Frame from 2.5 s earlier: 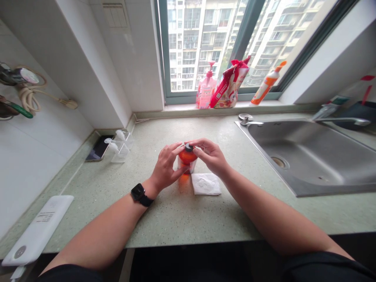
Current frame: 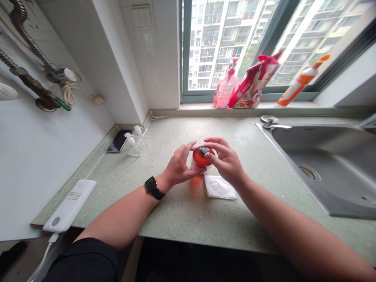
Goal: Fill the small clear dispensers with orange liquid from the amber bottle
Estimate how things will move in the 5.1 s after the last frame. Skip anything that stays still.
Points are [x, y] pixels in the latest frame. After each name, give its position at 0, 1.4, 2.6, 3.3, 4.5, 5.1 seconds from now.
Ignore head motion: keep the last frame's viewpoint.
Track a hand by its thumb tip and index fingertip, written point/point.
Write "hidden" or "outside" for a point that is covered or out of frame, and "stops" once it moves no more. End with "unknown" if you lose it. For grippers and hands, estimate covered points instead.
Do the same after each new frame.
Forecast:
amber bottle: [201, 158] [150, 136] [151, 135] [151, 135] [151, 135] [191, 154]
black bottle cap: [205, 150] [145, 123] [146, 123] [146, 123] [148, 124] [191, 141]
left hand: [206, 171]/[197, 142] [155, 136]/[142, 123] [186, 154]/[174, 159] [187, 155]/[175, 162] [156, 136]/[148, 126] [196, 158]/[189, 141]
right hand: [204, 154]/[200, 149] [211, 157]/[208, 149] [209, 157]/[219, 168] [209, 157]/[218, 168] [207, 159]/[217, 170] [215, 152]/[213, 152]

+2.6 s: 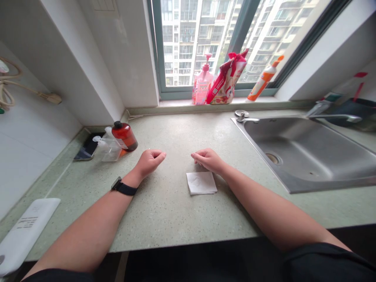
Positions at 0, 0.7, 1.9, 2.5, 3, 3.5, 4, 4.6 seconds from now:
amber bottle: [125, 137] [125, 137] [127, 137] [170, 154] [176, 156] stops
black bottle cap: [117, 124] [117, 124] [121, 125] [169, 141] [177, 144] stops
left hand: [166, 155]/[153, 161] [167, 155]/[155, 164] [132, 137]/[122, 128] [175, 158]/[167, 140] [182, 162]/[174, 145] stops
right hand: [189, 155]/[200, 164] [189, 155]/[199, 165] [188, 157]/[198, 166] [194, 150]/[192, 149] [185, 146]/[184, 141] [170, 148]/[177, 144] [174, 147]/[172, 145] [178, 148]/[176, 145]

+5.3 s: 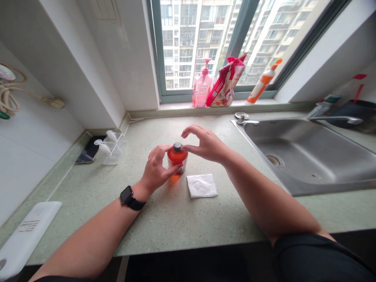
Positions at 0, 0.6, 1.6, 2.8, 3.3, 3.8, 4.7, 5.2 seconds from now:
amber bottle: [177, 158] [176, 156] [178, 158] [190, 145] [209, 132] stops
black bottle cap: [177, 146] [178, 143] [221, 148] [223, 153] stops
white pump head with tube: [102, 146] [102, 146] [102, 146] [102, 146] [102, 146] [102, 146] [102, 146] [110, 148]
left hand: [181, 165]/[173, 148] [181, 165]/[174, 148] [180, 165]/[173, 147] [191, 150]/[184, 129] [213, 134]/[202, 119] [216, 140]/[205, 121] [102, 142]/[87, 148] [123, 154]/[111, 147]
right hand: [180, 147]/[182, 140] [177, 146]/[174, 142] [220, 152]/[219, 148] [223, 158]/[219, 155] [219, 148]/[219, 152] [227, 136]/[224, 134] [200, 165]/[198, 167] [199, 164]/[197, 165]

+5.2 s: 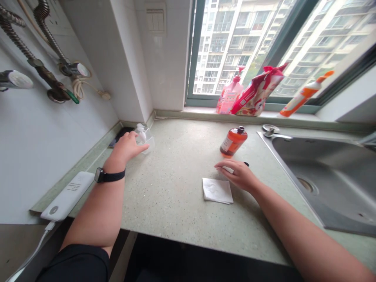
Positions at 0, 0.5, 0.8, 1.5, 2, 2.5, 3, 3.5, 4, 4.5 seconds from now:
small clear square dispenser bottle: [140, 147] [194, 161] [194, 160] [195, 159] [192, 161] [193, 158] stops
white pump head with tube: [139, 139] [201, 157] [203, 157] [201, 157] [204, 158] [201, 156] [204, 157] [203, 157] [206, 156] [211, 159]
left hand: [148, 146]/[139, 138] [198, 168]/[196, 150] [200, 168]/[195, 149] [197, 168]/[196, 152] [199, 169]/[197, 152] [196, 167]/[195, 150] [198, 168]/[197, 151] [197, 167]/[194, 148] stops
right hand: [218, 168]/[215, 170] [202, 163]/[201, 152] [194, 159]/[198, 154] [206, 157]/[206, 149] [200, 163]/[200, 156] [209, 156]/[209, 152] [197, 162]/[199, 153] [199, 163]/[200, 155] [202, 160]/[205, 151] [200, 163]/[202, 156]

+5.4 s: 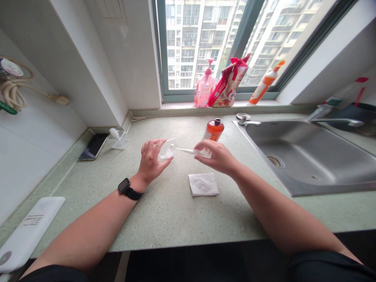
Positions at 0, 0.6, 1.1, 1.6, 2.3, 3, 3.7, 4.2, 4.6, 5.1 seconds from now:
amber bottle: [213, 132] [213, 132] [213, 132] [213, 132] [213, 132] [213, 132] [211, 135] [204, 141] [201, 143] [200, 144]
small clear square dispenser bottle: [166, 150] [173, 152] [174, 152] [173, 152] [173, 152] [175, 153] [181, 156] [180, 156] [176, 155] [175, 157]
white pump head with tube: [199, 153] [245, 140] [247, 152] [246, 153] [244, 154] stops
left hand: [171, 157]/[167, 140] [175, 160]/[172, 143] [175, 160]/[171, 143] [175, 159]/[171, 143] [174, 159]/[170, 143] [176, 161]/[172, 145] [181, 164]/[177, 148] stops
right hand: [195, 156]/[195, 152] [242, 144]/[239, 138] [244, 155]/[242, 153] [244, 157]/[242, 156] [244, 157]/[242, 153] [225, 137]/[231, 124] [204, 141]/[213, 129] [199, 151]/[206, 134] [199, 153]/[203, 135] [201, 153]/[200, 136]

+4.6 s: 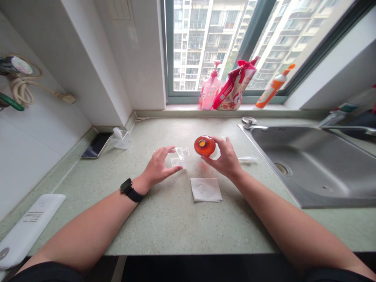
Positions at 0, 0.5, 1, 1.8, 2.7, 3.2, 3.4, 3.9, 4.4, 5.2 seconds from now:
right hand: [203, 156]/[207, 138] [205, 156]/[204, 139] [207, 156]/[204, 140] [208, 154]/[204, 139] stops

